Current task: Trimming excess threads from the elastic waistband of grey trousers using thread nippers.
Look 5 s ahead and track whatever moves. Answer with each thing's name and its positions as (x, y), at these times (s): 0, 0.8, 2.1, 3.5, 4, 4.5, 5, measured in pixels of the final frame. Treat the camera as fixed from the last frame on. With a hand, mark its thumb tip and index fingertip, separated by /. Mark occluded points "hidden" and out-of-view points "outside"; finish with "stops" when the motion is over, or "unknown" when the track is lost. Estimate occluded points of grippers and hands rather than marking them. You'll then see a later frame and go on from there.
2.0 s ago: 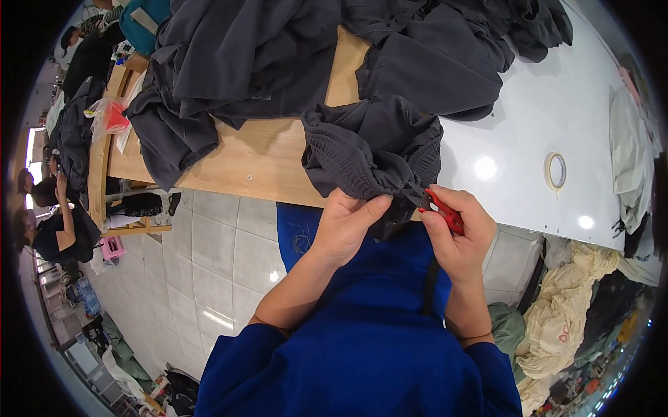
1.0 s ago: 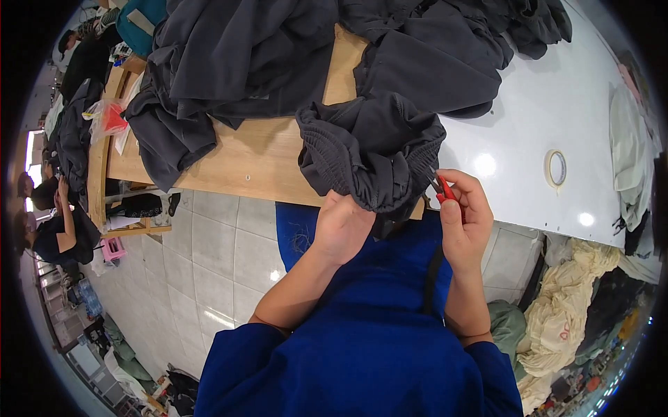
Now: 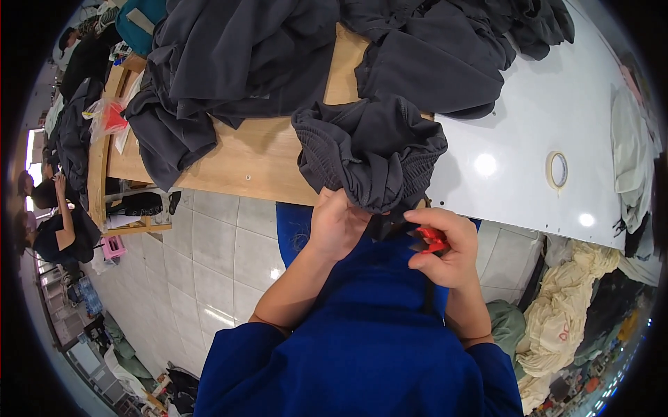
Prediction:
red thread nippers: (430, 241) (427, 247) (410, 226) (440, 168) (479, 173) (485, 176) (516, 196)
dark grey elastic-waist trousers: (371, 156) (372, 158) (375, 157) (356, 165) (381, 174) (386, 176) (387, 182)
left hand: (345, 184)/(371, 168) (361, 191)/(376, 172) (366, 190)/(384, 170) (246, 161)/(273, 155) (292, 156)/(314, 145) (311, 169)/(318, 140) (314, 181)/(277, 120)
right hand: (399, 266)/(409, 216) (399, 251)/(397, 241) (403, 233)/(412, 209) (433, 158)/(421, 164) (468, 169)/(457, 166) (476, 173)/(467, 178) (505, 205)/(500, 184)

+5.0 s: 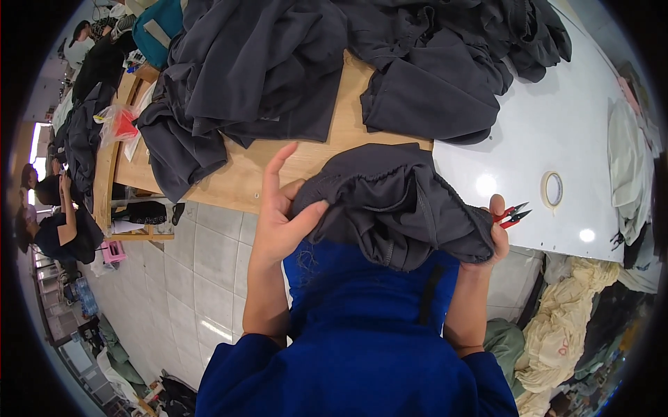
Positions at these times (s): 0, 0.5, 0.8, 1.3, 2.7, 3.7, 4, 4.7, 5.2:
red thread nippers: (509, 217) (511, 217) (523, 196) (469, 196) (466, 196) (494, 206) (419, 224) (470, 205) (441, 220)
dark grey elastic-waist trousers: (389, 205) (385, 204) (376, 184) (379, 169) (384, 165) (398, 177) (384, 171) (375, 182) (370, 180)
left hand: (322, 203)/(289, 144) (300, 185)/(289, 151) (277, 155)/(270, 115) (312, 195)/(306, 172) (416, 234)/(421, 221) (388, 207)/(368, 170) (402, 237)/(392, 184) (325, 171)/(351, 165) (312, 162)/(340, 157)
right hand: (499, 226)/(495, 206) (505, 229)/(499, 214) (491, 195)/(508, 166) (458, 194)/(460, 172) (455, 190)/(461, 170) (479, 199)/(489, 178) (406, 230)/(403, 190) (459, 203)/(459, 178) (428, 220)/(420, 208)

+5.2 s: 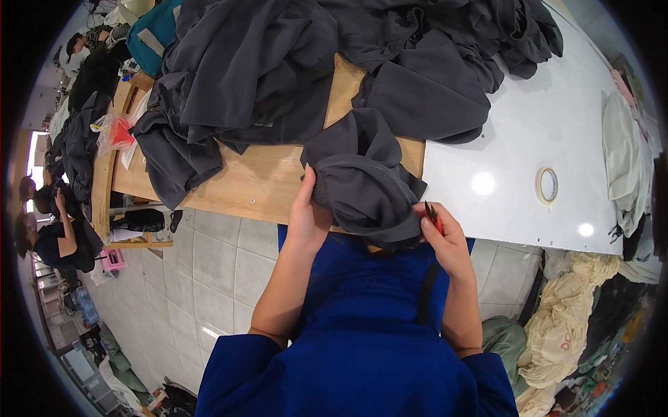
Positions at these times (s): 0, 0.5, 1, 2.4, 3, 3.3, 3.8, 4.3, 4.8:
red thread nippers: (435, 220) (405, 238) (483, 202) (387, 232) (432, 220) (423, 213) (442, 219) (440, 224) (499, 212)
dark grey elastic-waist trousers: (363, 182) (354, 180) (381, 151) (374, 147) (387, 153) (386, 154) (386, 155) (387, 156) (353, 151)
left hand: (306, 167)/(333, 160) (282, 173)/(316, 162) (235, 142)/(231, 114) (297, 178)/(298, 168) (308, 196)/(325, 183) (299, 194)/(329, 178) (310, 204)/(303, 175) (297, 191)/(306, 175) (226, 173)/(229, 152)
right hand: (422, 220)/(414, 209) (400, 241)/(391, 233) (488, 189)/(475, 175) (378, 223)/(374, 210) (418, 209)/(414, 204) (394, 213)/(407, 211) (437, 208)/(441, 203) (436, 202)/(433, 191) (491, 199)/(486, 190)

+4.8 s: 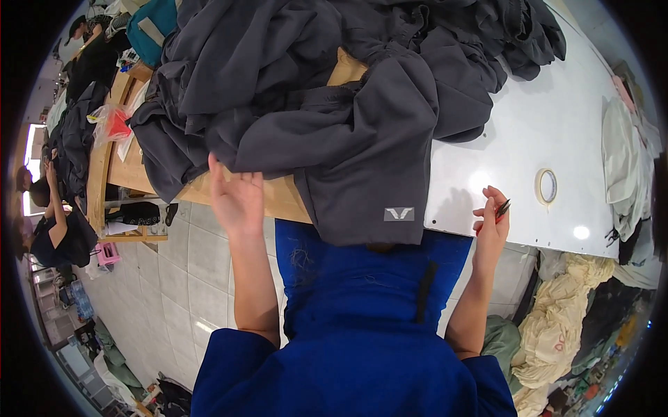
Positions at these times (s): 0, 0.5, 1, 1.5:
red thread nippers: (500, 212) (447, 208) (441, 223) (448, 214)
left hand: (225, 165)/(228, 144) (382, 249)/(382, 200) (375, 201)/(391, 200) (359, 203)/(384, 196)
right hand: (492, 198)/(487, 189) (432, 202)/(425, 195) (414, 223)/(418, 199) (429, 211)/(426, 209)

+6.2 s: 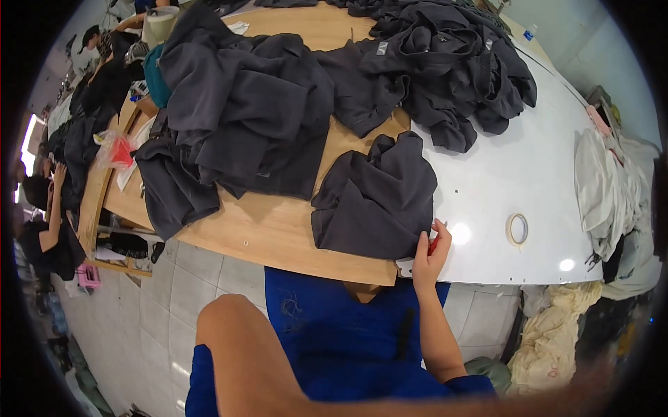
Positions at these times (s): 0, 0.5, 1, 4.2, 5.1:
red thread nippers: (433, 244) (425, 248) (424, 245) hidden (433, 213)
dark grey elastic-waist trousers: (377, 200) (377, 200) (377, 200) (377, 200) (338, 203)
right hand: (427, 235)/(439, 221) (420, 239)/(428, 225) (420, 239)/(423, 226) (606, 302)/(603, 260) (410, 221)/(416, 210)

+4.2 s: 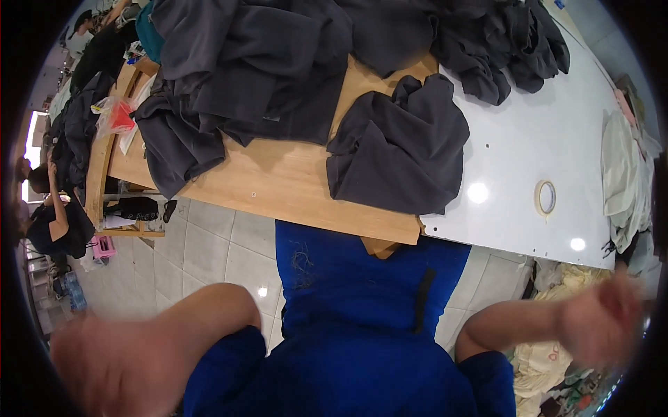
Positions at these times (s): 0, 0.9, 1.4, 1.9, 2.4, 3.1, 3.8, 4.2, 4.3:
red thread nippers: hidden (467, 170) (460, 202) (401, 209) (428, 236) (446, 242) (433, 213) (441, 214) (463, 199)
dark grey elastic-waist trousers: (400, 149) (364, 149) (359, 171) (348, 169) (348, 186) (344, 189) (343, 194) (346, 195) (353, 198)
left hand: (165, 338)/(145, 312) (354, 198)/(351, 166) (283, 135)/(290, 125) (373, 204)/(382, 196) (366, 161)/(385, 169) (360, 156)/(378, 150) (396, 195)/(391, 176) (375, 192)/(394, 180) (353, 186)/(382, 174)
right hand: (628, 310)/(632, 264) (442, 176)/(450, 164) (443, 205)/(440, 191) (393, 211)/(406, 170) (419, 234)/(423, 211) (447, 235)/(442, 215) (420, 211)/(429, 190) (415, 201)/(420, 196) (436, 192)/(438, 200)

